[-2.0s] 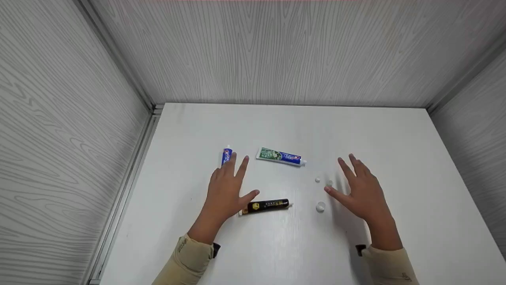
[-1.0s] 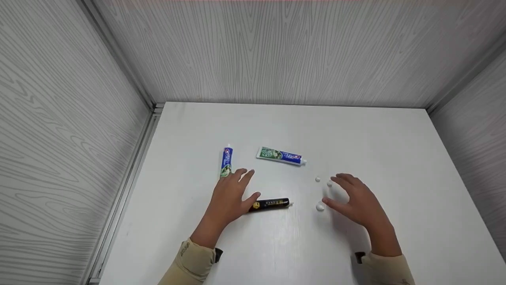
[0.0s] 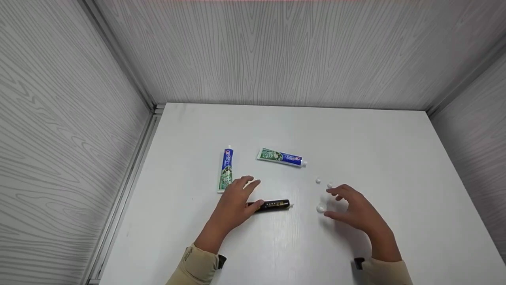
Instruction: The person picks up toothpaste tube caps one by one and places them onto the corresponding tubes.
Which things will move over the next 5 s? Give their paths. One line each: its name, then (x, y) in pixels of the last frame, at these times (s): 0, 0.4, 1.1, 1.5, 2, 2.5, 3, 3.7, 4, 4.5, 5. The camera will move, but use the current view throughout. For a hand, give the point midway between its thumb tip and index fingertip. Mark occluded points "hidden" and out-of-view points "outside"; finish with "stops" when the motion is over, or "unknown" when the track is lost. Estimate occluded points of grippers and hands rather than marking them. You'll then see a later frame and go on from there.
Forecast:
left hand: (259, 187) (262, 193) (268, 199) (269, 200) (269, 202) (270, 204) (269, 203) (270, 201) (270, 199) (273, 197) (275, 199)

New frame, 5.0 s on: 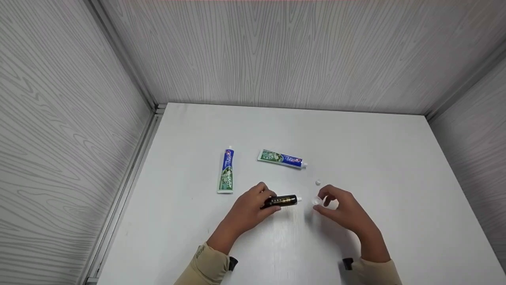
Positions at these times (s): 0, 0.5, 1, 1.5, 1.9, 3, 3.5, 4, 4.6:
black toothpaste tube: (274, 202) (277, 203) (278, 205) (279, 205) (280, 205) stops
large white cap: (317, 201) (315, 199) (312, 202) (309, 203) (307, 205) (310, 208) stops
left hand: (275, 200) (278, 201) (280, 203) (280, 204) (280, 204) (283, 207) stops
right hand: (312, 200) (308, 198) (305, 199) (302, 202) (301, 203) (303, 200) (312, 194) (307, 206) (305, 207)

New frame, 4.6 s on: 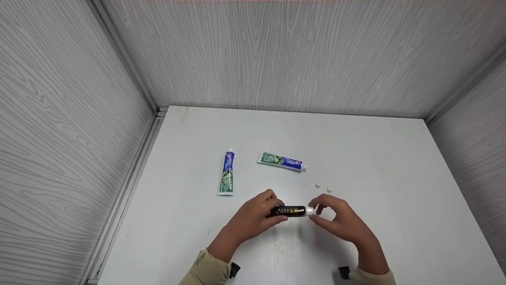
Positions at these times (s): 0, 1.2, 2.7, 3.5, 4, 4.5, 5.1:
right hand: (305, 209) (310, 199) (306, 206) stops

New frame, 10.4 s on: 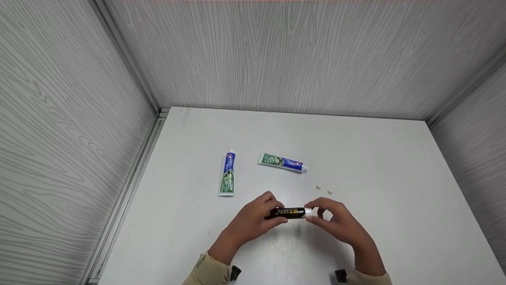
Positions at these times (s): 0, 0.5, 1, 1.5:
black toothpaste tube: (281, 213) (281, 210) (275, 202) (273, 195)
large white cap: (308, 212) (308, 210) (301, 202) (297, 196)
left hand: (283, 212) (282, 210) (277, 200) (275, 192)
right hand: (302, 210) (301, 208) (308, 193) (316, 181)

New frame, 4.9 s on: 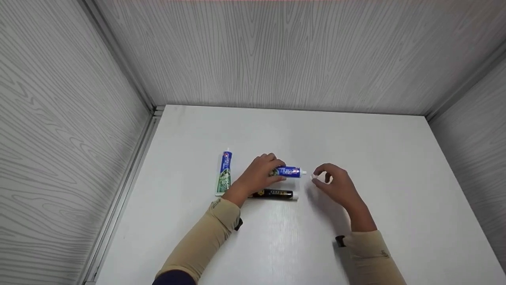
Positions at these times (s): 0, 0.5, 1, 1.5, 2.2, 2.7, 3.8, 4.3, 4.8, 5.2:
blue and green toothpaste tube: (279, 171) (277, 176) (277, 179) (276, 179) (278, 181) stops
small white cap: (314, 177) (309, 178) (305, 180) (304, 179) (305, 181) stops
left hand: (282, 169) (280, 173) (279, 176) (280, 176) (282, 178) stops
right hand: (310, 174) (305, 176) (302, 177) (301, 176) (302, 178) (304, 173) (303, 179) (304, 177) (305, 183) (303, 182)

